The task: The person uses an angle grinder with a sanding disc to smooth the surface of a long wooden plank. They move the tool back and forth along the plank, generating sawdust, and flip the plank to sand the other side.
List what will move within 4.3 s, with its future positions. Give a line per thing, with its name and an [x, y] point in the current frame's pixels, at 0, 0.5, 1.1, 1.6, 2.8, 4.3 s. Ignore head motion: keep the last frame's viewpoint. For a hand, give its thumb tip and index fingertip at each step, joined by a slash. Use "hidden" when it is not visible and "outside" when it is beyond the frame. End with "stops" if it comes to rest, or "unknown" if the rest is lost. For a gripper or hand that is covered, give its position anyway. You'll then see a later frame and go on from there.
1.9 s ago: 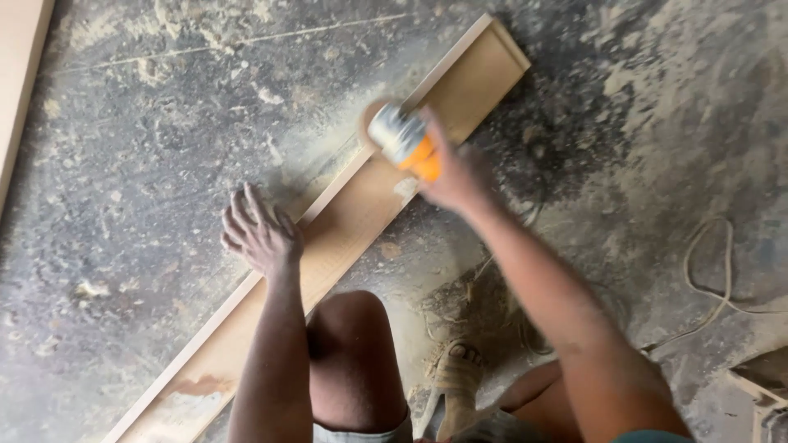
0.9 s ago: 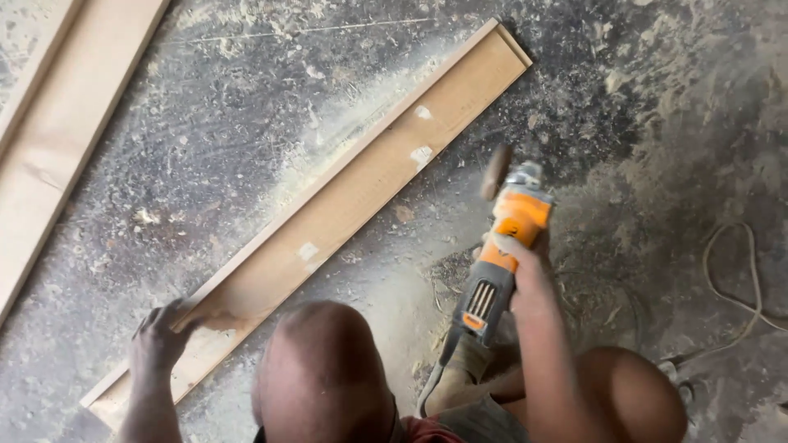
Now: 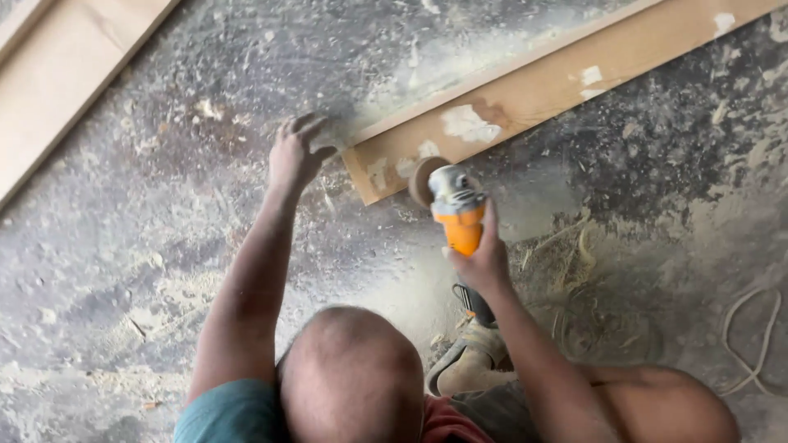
orange angle grinder with sanding disc: [462, 228] [441, 233] [417, 232] [436, 208] [431, 198] [512, 170]
left hand: [335, 153]/[329, 121] [354, 161]/[306, 105] [358, 165]/[301, 103] [355, 166]/[300, 100] [349, 154]/[298, 103] [337, 157]/[297, 111]
right hand: [446, 250]/[489, 198] [439, 250]/[457, 209] [423, 247]/[432, 201] [434, 226]/[460, 179] [432, 216]/[454, 166] [508, 194]/[538, 141]

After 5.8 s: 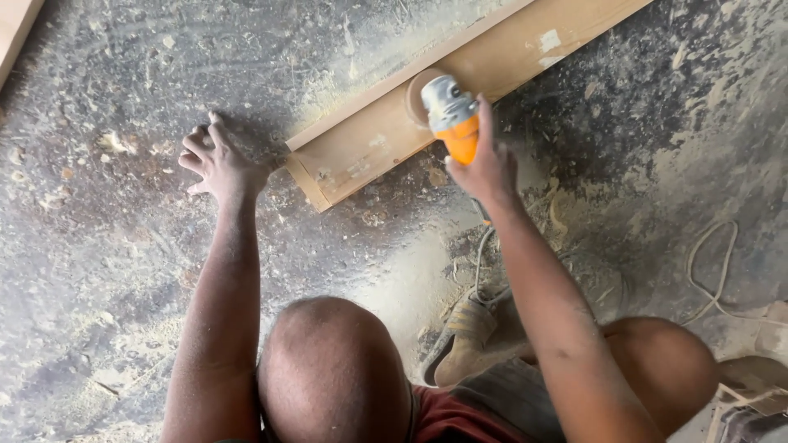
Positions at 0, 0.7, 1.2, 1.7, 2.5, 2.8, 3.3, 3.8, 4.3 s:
orange angle grinder with sanding disc: [458, 134] [470, 132] [397, 175] [399, 193] [386, 188] [364, 200] [366, 192] [489, 137] [423, 175]
left hand: [275, 162]/[213, 120] [272, 160]/[206, 120] [263, 159]/[197, 108] [272, 152]/[204, 106] [278, 156]/[211, 110] [280, 155]/[212, 112] [270, 160]/[211, 114] stops
right hand: [457, 158]/[481, 97] [465, 156]/[499, 98] [400, 198]/[416, 142] [400, 212]/[417, 156] [392, 209]/[403, 154] [374, 218]/[374, 164] [372, 212]/[381, 159] [481, 158]/[515, 105] [439, 196]/[429, 140]

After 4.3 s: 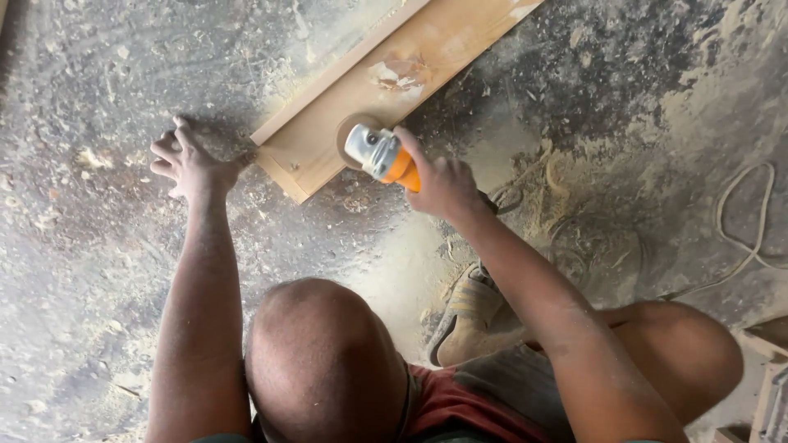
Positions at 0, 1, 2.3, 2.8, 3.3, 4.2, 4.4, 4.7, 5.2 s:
orange angle grinder with sanding disc: [398, 165] [457, 102] [406, 124] [436, 112] [474, 140] [402, 153] [429, 123] [409, 129] [527, 81]
right hand: [418, 185]/[400, 127] [465, 133]/[483, 62] [422, 153]/[419, 86] [437, 137]/[456, 79] [451, 158]/[511, 97] [406, 175]/[411, 116] [436, 147]/[446, 82] [419, 149]/[422, 86] [530, 113]/[564, 32]

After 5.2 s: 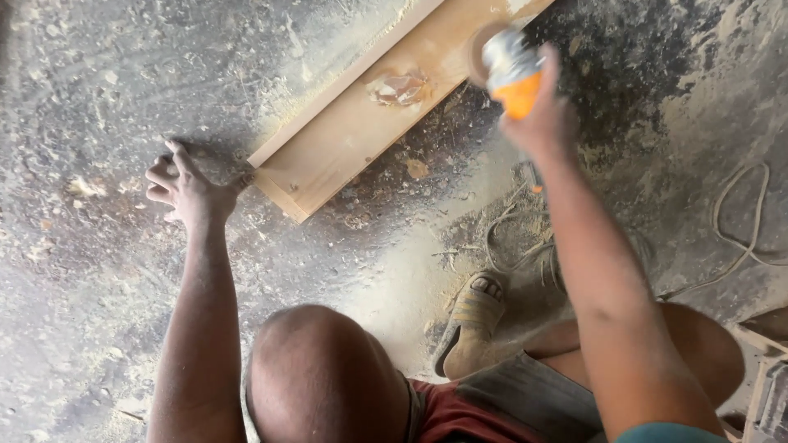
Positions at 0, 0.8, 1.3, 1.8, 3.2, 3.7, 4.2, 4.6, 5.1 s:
orange angle grinder with sanding disc: [517, 90] [584, 72] [520, 79] [507, 77] [395, 165] [479, 147] [444, 219] [405, 236] [390, 186]
long wooden plank with raised edge: [491, 9] [491, 9] [491, 9] [491, 9] [491, 9] [491, 9] [489, 43] [330, 145] [288, 164]
left hand: [245, 181]/[173, 142] [250, 182]/[184, 148] [247, 180]/[176, 144] [246, 183]/[176, 148] [249, 187]/[180, 151] [268, 182]/[200, 145] [319, 152]/[319, 144] [150, 272]/[125, 253] [206, 210]/[180, 197]
right hand: [521, 121]/[550, 41] [578, 105]/[619, 30] [525, 114]/[537, 32] [514, 106]/[523, 31] [412, 180]/[397, 119] [477, 171]/[497, 111] [432, 238]/[458, 181] [396, 260]/[414, 210] [398, 197]/[389, 154]

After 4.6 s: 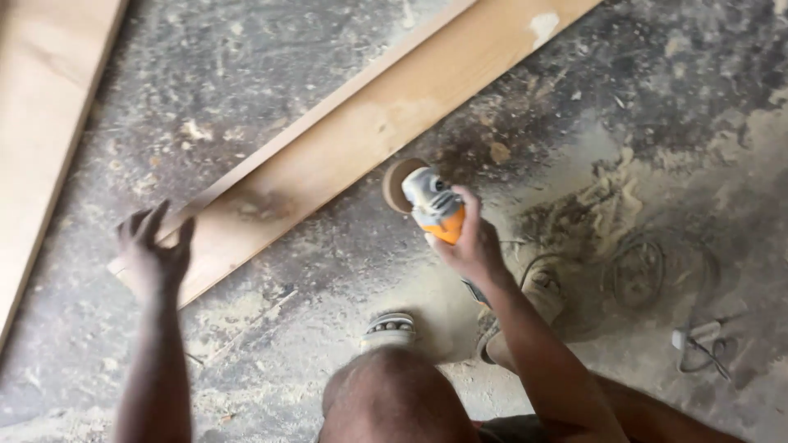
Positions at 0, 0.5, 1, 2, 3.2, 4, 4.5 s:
orange angle grinder with sanding disc: [443, 218] [435, 164] [420, 165] [408, 172] [442, 120] [455, 96] [528, 82]
long wooden plank with raised edge: [384, 113] [342, 129] [338, 130] [335, 139] [341, 127] [329, 124] [356, 106]
left hand: [191, 222]/[170, 200] [248, 168]/[225, 151] [242, 171]/[223, 149] [242, 178]/[223, 159] [237, 170]/[227, 160] [221, 174]/[220, 164] [228, 168]/[221, 157]
right hand: [431, 240]/[456, 192] [441, 176]/[439, 129] [423, 182]/[432, 126] [420, 187]/[406, 136] [436, 143]/[456, 79] [459, 123]/[473, 51] [533, 104]/[548, 33]

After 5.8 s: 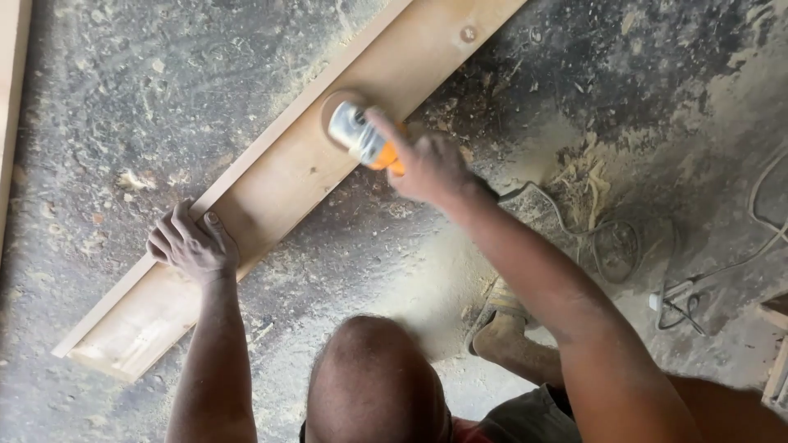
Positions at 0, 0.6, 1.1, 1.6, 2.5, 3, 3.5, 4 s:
orange angle grinder with sanding disc: [380, 149] [526, 158] [401, 232] [349, 192] [411, 154] [461, 131] [511, 63] [475, 96]
long wooden plank with raised edge: [308, 154] [319, 156] [232, 261] [228, 258] [242, 241] stops
left hand: [208, 213]/[189, 204] [217, 207]/[197, 195] [131, 311]/[101, 307] [192, 187]/[184, 174] [194, 191]/[188, 176] [179, 198]/[188, 180] [179, 199]/[189, 177] [179, 206]/[185, 181]
right hand: [396, 161]/[371, 106] [514, 150]/[538, 123] [388, 252]/[419, 190] [360, 206]/[346, 149] [414, 173]/[427, 108] [462, 160]/[485, 87] [508, 95]/[543, 14] [482, 130]/[500, 49]

